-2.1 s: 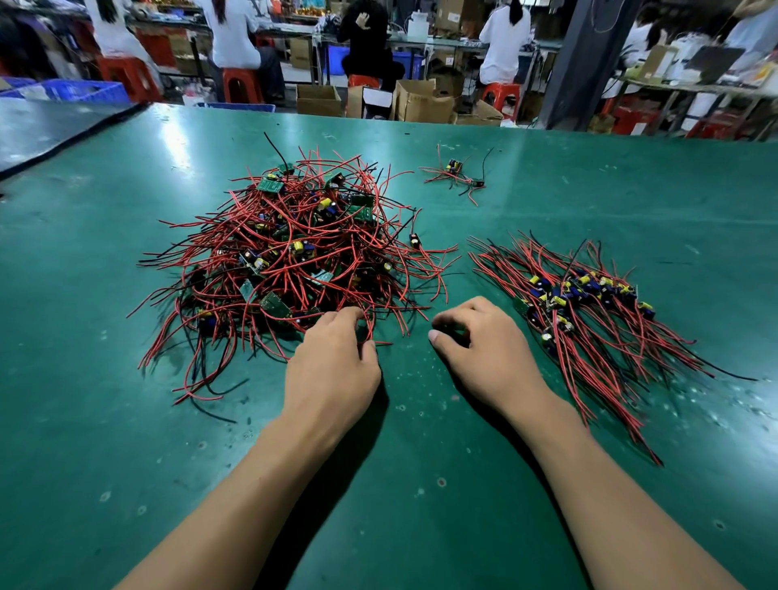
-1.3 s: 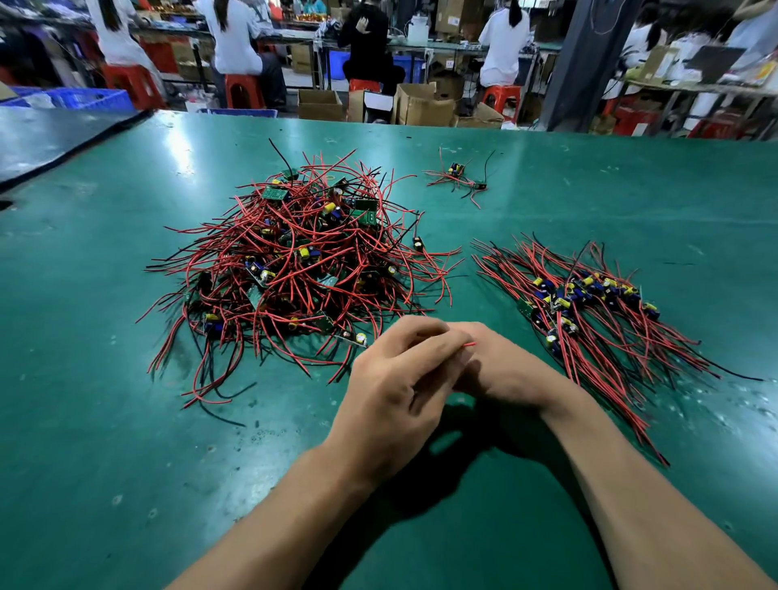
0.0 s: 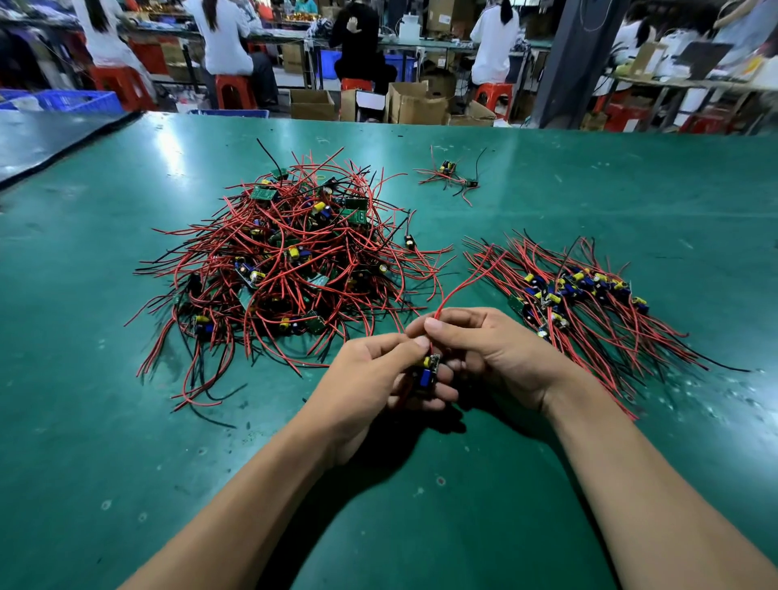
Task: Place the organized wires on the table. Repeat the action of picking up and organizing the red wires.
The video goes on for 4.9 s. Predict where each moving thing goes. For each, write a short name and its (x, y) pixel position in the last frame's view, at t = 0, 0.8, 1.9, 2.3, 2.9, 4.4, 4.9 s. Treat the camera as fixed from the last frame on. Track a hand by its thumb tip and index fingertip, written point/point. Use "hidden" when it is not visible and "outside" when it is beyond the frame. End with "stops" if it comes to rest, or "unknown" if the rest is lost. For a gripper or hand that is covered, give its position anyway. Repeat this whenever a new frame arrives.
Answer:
small circuit board with red and black wires: (427, 371) (418, 379) (415, 387) (410, 388) (413, 390) (396, 319) (402, 291)
left hand: (428, 341)/(441, 359) (423, 358)/(420, 362) (428, 360)/(432, 372) (422, 356)/(431, 369) (433, 357)/(435, 377) (391, 307)/(385, 297) (413, 335)/(399, 306)
right hand: (420, 328)/(405, 335) (410, 315)/(412, 336) (450, 284)/(442, 309) (445, 285)/(438, 312) (442, 292)/(436, 310) (389, 364)/(390, 359) (431, 293)/(416, 309)

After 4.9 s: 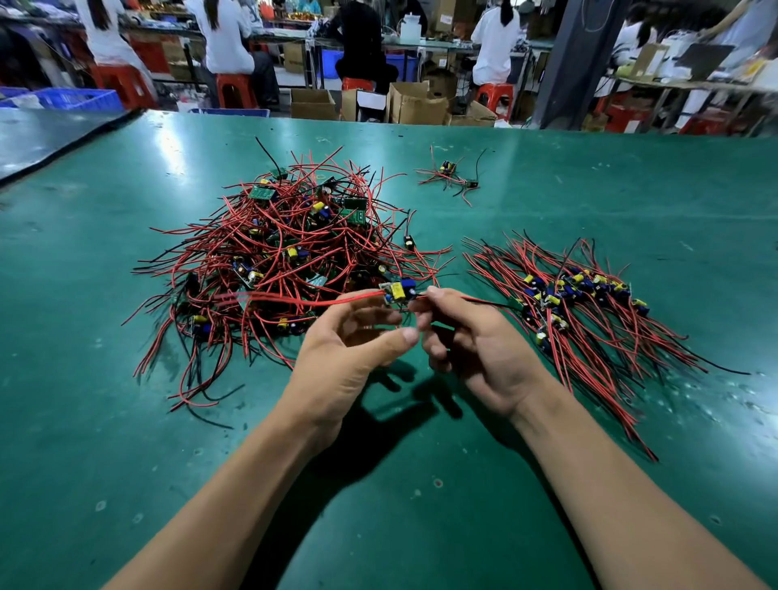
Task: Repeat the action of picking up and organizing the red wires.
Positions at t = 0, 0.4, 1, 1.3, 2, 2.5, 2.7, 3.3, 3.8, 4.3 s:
small circuit board with red and black wires: (400, 291) (411, 326) (413, 361) (405, 368) (404, 382) (396, 384) (401, 386) (399, 389) (409, 362) (511, 346)
left hand: (411, 335)/(397, 306) (407, 317)/(425, 337) (425, 346)/(433, 354) (414, 341)/(428, 357) (421, 363)/(427, 376) (418, 356)/(424, 370) (422, 359)/(424, 375) (424, 358)/(428, 376) (384, 303)/(424, 334) (382, 303)/(422, 322)
right hand: (429, 293)/(414, 309) (427, 314)/(430, 333) (415, 321)/(407, 330) (406, 328)/(393, 335) (438, 300)/(423, 309) (418, 331)/(409, 337) (437, 313)/(429, 318) (464, 288)/(452, 299) (425, 299)/(432, 321) (479, 300)/(489, 306)

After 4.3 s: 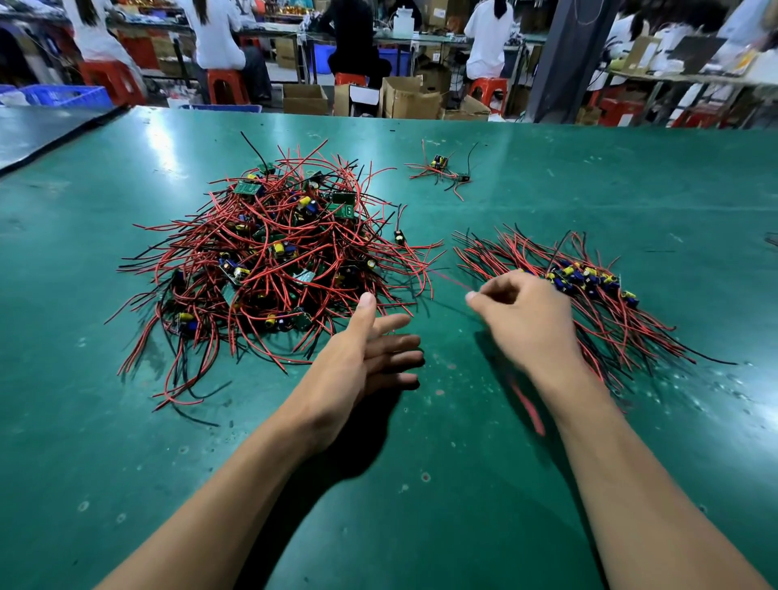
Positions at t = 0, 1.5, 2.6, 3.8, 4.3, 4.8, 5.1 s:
small circuit board with red and black wires: (400, 237) (400, 237) (393, 306) (386, 345) (390, 349) (383, 365) (390, 367)
left hand: (369, 297)/(411, 315) (361, 332)/(361, 312) (399, 339)/(392, 330) (386, 310)/(394, 345) (380, 314)/(387, 320) (393, 321)/(399, 333) (405, 338)/(417, 345)
right hand: (469, 293)/(479, 299) (427, 317)/(434, 304) (400, 361)/(414, 377) (386, 362)/(383, 356) (387, 370)/(382, 349) (393, 325)/(388, 324) (404, 312)/(403, 314)

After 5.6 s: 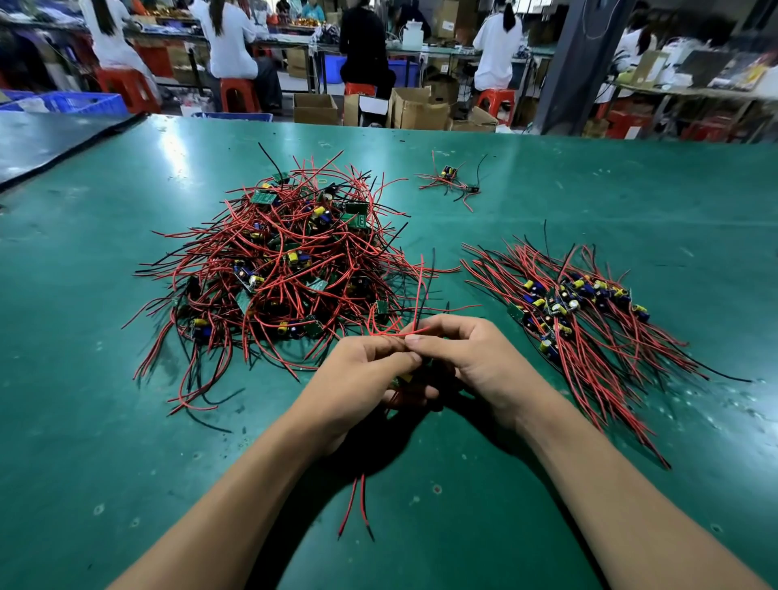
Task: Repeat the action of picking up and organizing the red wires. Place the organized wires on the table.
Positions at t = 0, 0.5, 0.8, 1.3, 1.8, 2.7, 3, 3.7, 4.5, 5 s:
small circuit board with red and black wires: (402, 378) (400, 375) (399, 372) (397, 372) (403, 379) (387, 318) (425, 282) (500, 263) (419, 378) (404, 379)
left hand: (417, 357)/(438, 366) (411, 355)/(429, 375) (409, 359)/(423, 373) (406, 351)/(416, 372) (417, 363)/(426, 383) (387, 306)/(397, 295) (403, 323)/(403, 297) (396, 331)/(411, 332) (422, 363)/(426, 364) (421, 361)/(424, 375)
right hand: (404, 341)/(405, 337) (404, 344)/(406, 357) (424, 319)/(422, 320) (401, 341)/(409, 344) (462, 292)/(458, 304) (376, 356)/(388, 349) (442, 290)/(418, 322) (492, 273)/(492, 303) (403, 327)/(411, 344) (429, 311)/(419, 327)

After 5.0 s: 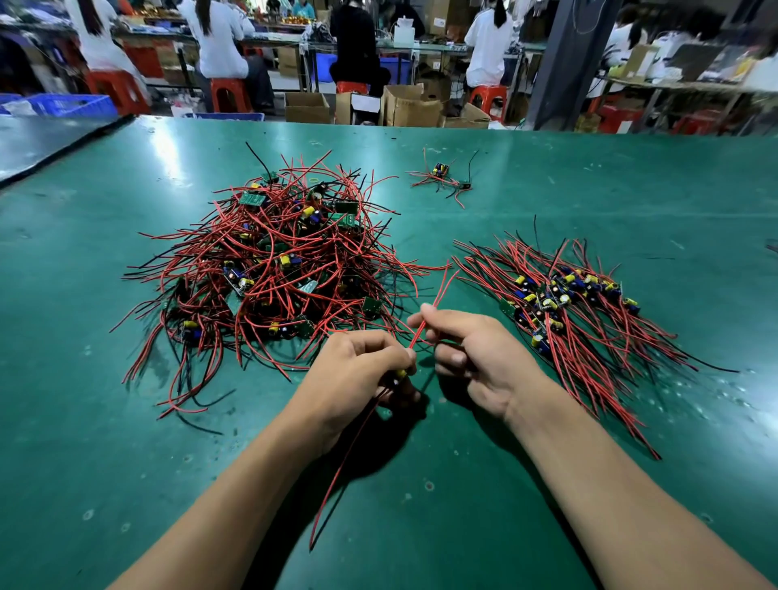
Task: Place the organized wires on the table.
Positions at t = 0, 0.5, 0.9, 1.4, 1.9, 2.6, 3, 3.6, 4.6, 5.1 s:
small circuit board with red and black wires: (396, 376) (395, 381) (394, 384) (398, 372) (399, 352) (520, 299) hidden hidden hidden hidden
small circuit board with red and black wires: (371, 305) (371, 305) (371, 305) (371, 305) (371, 305) (371, 309) (387, 335) (432, 317) (446, 351) (411, 370)
left hand: (413, 358)/(415, 372) (410, 358)/(411, 377) (416, 361)/(418, 376) (413, 342)/(418, 365) (385, 303)/(418, 306) (361, 337)/(355, 304) (350, 338)/(354, 312) (376, 331)/(380, 312) (436, 361)/(448, 359) (422, 361)/(429, 368)
right hand: (421, 308)/(410, 324) (417, 310)/(402, 323) (442, 296)/(424, 309) (457, 278)/(436, 302) (399, 331)/(406, 319) (499, 298)/(510, 276) (453, 322)/(456, 310) (398, 325)/(403, 305) (412, 317)/(415, 332) (393, 325)/(421, 329)

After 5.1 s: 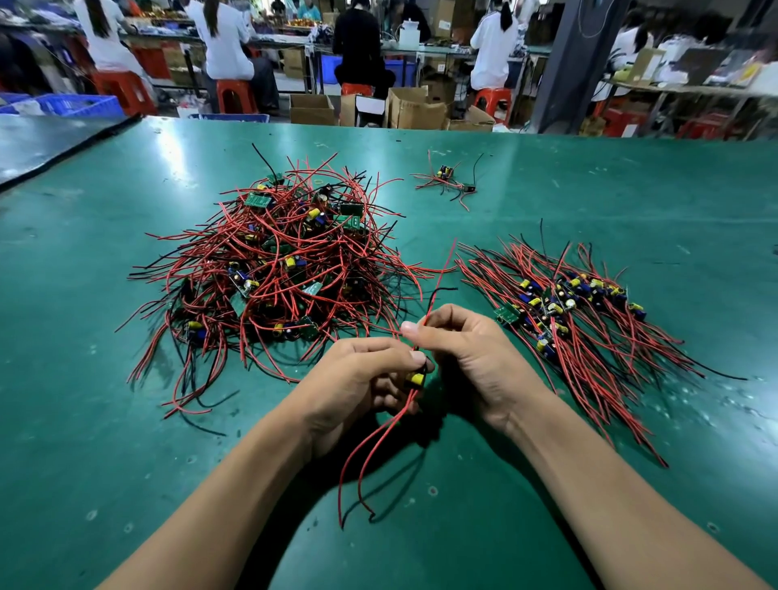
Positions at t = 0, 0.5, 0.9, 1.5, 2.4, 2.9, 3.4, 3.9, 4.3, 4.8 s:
small circuit board with red and black wires: (416, 375) (404, 381) (396, 381) (406, 394) (403, 397) (404, 403) (389, 338) (400, 303) (411, 342) (423, 365)
left hand: (427, 366)/(433, 373) (412, 351)/(423, 358) (411, 353)/(413, 359) (425, 365)/(424, 375) (425, 368)/(418, 380) (431, 374)/(423, 386) (385, 301)/(387, 313) (383, 302)/(380, 293) (397, 312)/(418, 341) (422, 360)/(422, 355)
right hand: (398, 330)/(425, 334) (408, 323)/(425, 338) (406, 322)/(406, 343) (456, 292)/(453, 308) (450, 294)/(444, 315) (467, 284)/(472, 317) (389, 362)/(393, 366) (419, 301)/(417, 332) (423, 329)/(435, 346) (412, 334)/(418, 339)

